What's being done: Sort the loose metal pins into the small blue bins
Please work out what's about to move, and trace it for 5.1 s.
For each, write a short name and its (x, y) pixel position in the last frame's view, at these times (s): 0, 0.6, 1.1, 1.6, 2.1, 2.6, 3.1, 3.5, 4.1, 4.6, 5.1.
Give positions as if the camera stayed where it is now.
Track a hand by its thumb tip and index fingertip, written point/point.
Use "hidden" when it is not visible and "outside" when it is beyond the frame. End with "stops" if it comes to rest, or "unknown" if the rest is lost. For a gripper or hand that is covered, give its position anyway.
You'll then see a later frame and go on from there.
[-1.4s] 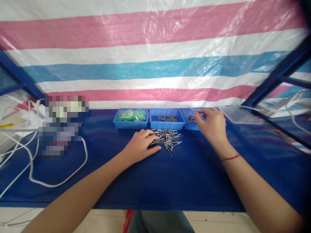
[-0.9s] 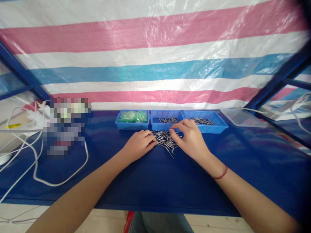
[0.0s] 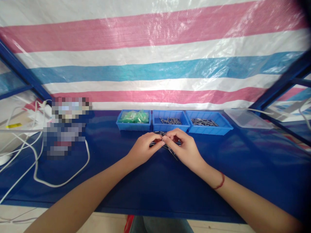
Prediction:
thin metal pin: (163, 138) (163, 137) (199, 113) hidden hidden hidden hidden hidden hidden hidden hidden
thin metal pin: hidden hidden hidden hidden hidden (163, 135) (164, 137) (165, 137) (200, 114) hidden hidden
left hand: (164, 143)/(164, 143) (161, 139)/(159, 140) (152, 145)/(151, 138) (153, 144)/(152, 146) (157, 139)/(159, 140) (161, 138)/(161, 137) (164, 143)/(165, 144) (162, 140)/(162, 139) (169, 154)/(172, 145) (168, 154)/(168, 154) (162, 140)/(164, 139)
right hand: (165, 138)/(166, 141) (166, 138)/(166, 140) (204, 117)/(203, 117) (216, 115)/(217, 117) (168, 138)/(168, 138) (167, 136)/(166, 138) (166, 136)/(168, 139) (168, 138)/(167, 139) (202, 116)/(202, 117) (189, 121)/(188, 121) (166, 138)/(165, 141)

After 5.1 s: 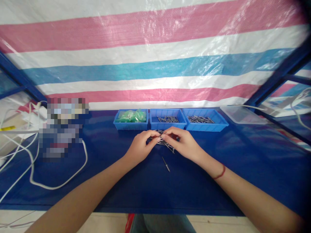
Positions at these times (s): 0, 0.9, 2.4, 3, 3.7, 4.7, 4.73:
thin metal pin: (166, 164) (166, 164) (172, 156) (166, 148) (159, 138) (162, 138) (163, 138)
left hand: (159, 139)/(161, 138) (160, 140)/(157, 139) (168, 155)/(166, 155) (157, 138)/(157, 139) (159, 136)/(159, 138) (161, 142)/(162, 140) (161, 142)/(162, 140)
right hand: (162, 136)/(162, 139) (164, 136)/(163, 136) (176, 126)/(175, 128) (164, 140)/(163, 144) (160, 142)/(158, 147) (163, 139)/(165, 138) (164, 137)/(166, 137)

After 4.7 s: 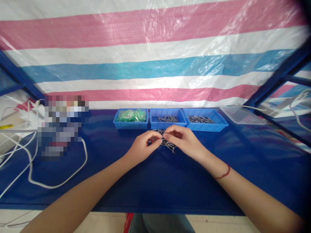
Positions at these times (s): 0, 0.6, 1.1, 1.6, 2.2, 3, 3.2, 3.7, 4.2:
thin metal pin: hidden hidden hidden hidden (160, 137) (161, 136) (161, 136) (198, 114) hidden
left hand: (161, 142)/(162, 140) (156, 143)/(158, 141) (158, 143)/(156, 144) (157, 140)/(155, 141) (162, 143)/(162, 143) (158, 138)/(158, 138) (157, 137)/(157, 137) (158, 143)/(159, 137) (155, 141)/(155, 142)
right hand: (164, 137)/(165, 136) (197, 116)/(197, 113) (176, 126)/(174, 125) (167, 137)/(166, 136) (163, 137)/(162, 139) (165, 136)/(163, 137) (164, 138)/(163, 139) (202, 115)/(202, 116) (178, 125)/(176, 125)

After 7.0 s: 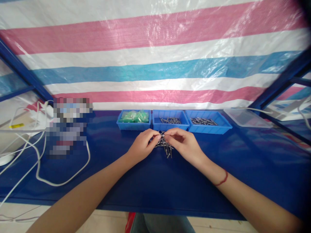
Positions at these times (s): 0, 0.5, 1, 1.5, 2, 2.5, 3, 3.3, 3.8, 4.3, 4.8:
thin metal pin: hidden hidden hidden hidden hidden hidden hidden (162, 137) (163, 138) (164, 137) (168, 128)
left hand: (160, 138)/(161, 139) (161, 138)/(161, 139) (161, 137)/(161, 138) (160, 137)/(161, 137) (162, 146)/(165, 139) (161, 143)/(163, 141) (159, 140)/(160, 141) (158, 137)/(159, 138) (164, 142)/(166, 142) (163, 141)/(163, 141) (160, 139)/(162, 132)
right hand: (165, 137)/(165, 137) (163, 141)/(161, 143) (161, 142)/(159, 143) (163, 140)/(164, 141) (195, 115)/(194, 113) (220, 112)/(220, 109) (172, 141)/(171, 140) (167, 140)/(165, 141) (167, 138)/(166, 140) (167, 139)/(165, 140) (175, 131)/(171, 131)

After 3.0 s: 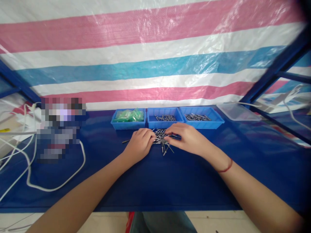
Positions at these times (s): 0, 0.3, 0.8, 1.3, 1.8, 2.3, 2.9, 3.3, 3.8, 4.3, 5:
thin metal pin: hidden (156, 135) (157, 137) (158, 135) (162, 126) hidden hidden hidden hidden hidden hidden
thin metal pin: hidden hidden hidden hidden hidden hidden hidden (155, 134) (157, 135) (158, 136) (177, 114)
left hand: (154, 138)/(155, 139) (152, 136)/(154, 137) (158, 140)/(160, 140) (157, 139)/(157, 139) (155, 137)/(156, 130) (156, 142)/(157, 139) (152, 135)/(153, 137) (152, 133)/(153, 135) (157, 140)/(159, 139) (157, 140)/(156, 139) (156, 141)/(158, 136)
right hand: (166, 138)/(165, 138) (161, 138)/(159, 139) (161, 136)/(160, 138) (161, 137)/(159, 138) (169, 129)/(165, 129) (200, 113)/(200, 112) (161, 142)/(157, 135) (160, 136)/(158, 137) (159, 136)/(159, 136) (160, 135)/(158, 137) (182, 118)/(180, 120)

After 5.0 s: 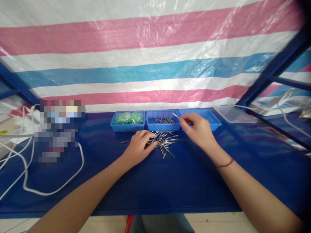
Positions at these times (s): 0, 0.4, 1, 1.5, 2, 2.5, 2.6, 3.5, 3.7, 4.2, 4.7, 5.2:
left hand: (156, 143)/(157, 138) (159, 149)/(159, 145) (156, 142)/(156, 141) (157, 142)/(157, 141) (159, 144)/(156, 144) (155, 139)/(156, 139) (156, 140)/(156, 138) (158, 147)/(159, 146) (158, 147)/(156, 146) (157, 142)/(157, 142) (156, 139)/(155, 132) (156, 140)/(154, 130)
right hand: (181, 120)/(179, 122) (188, 117)/(189, 119) (162, 143)/(160, 142) (159, 140)/(159, 143) (160, 139)/(160, 142) (162, 139)/(161, 142) (164, 137)/(162, 141) (184, 121)/(182, 121) (174, 128)/(172, 129) (159, 143)/(158, 144) stops

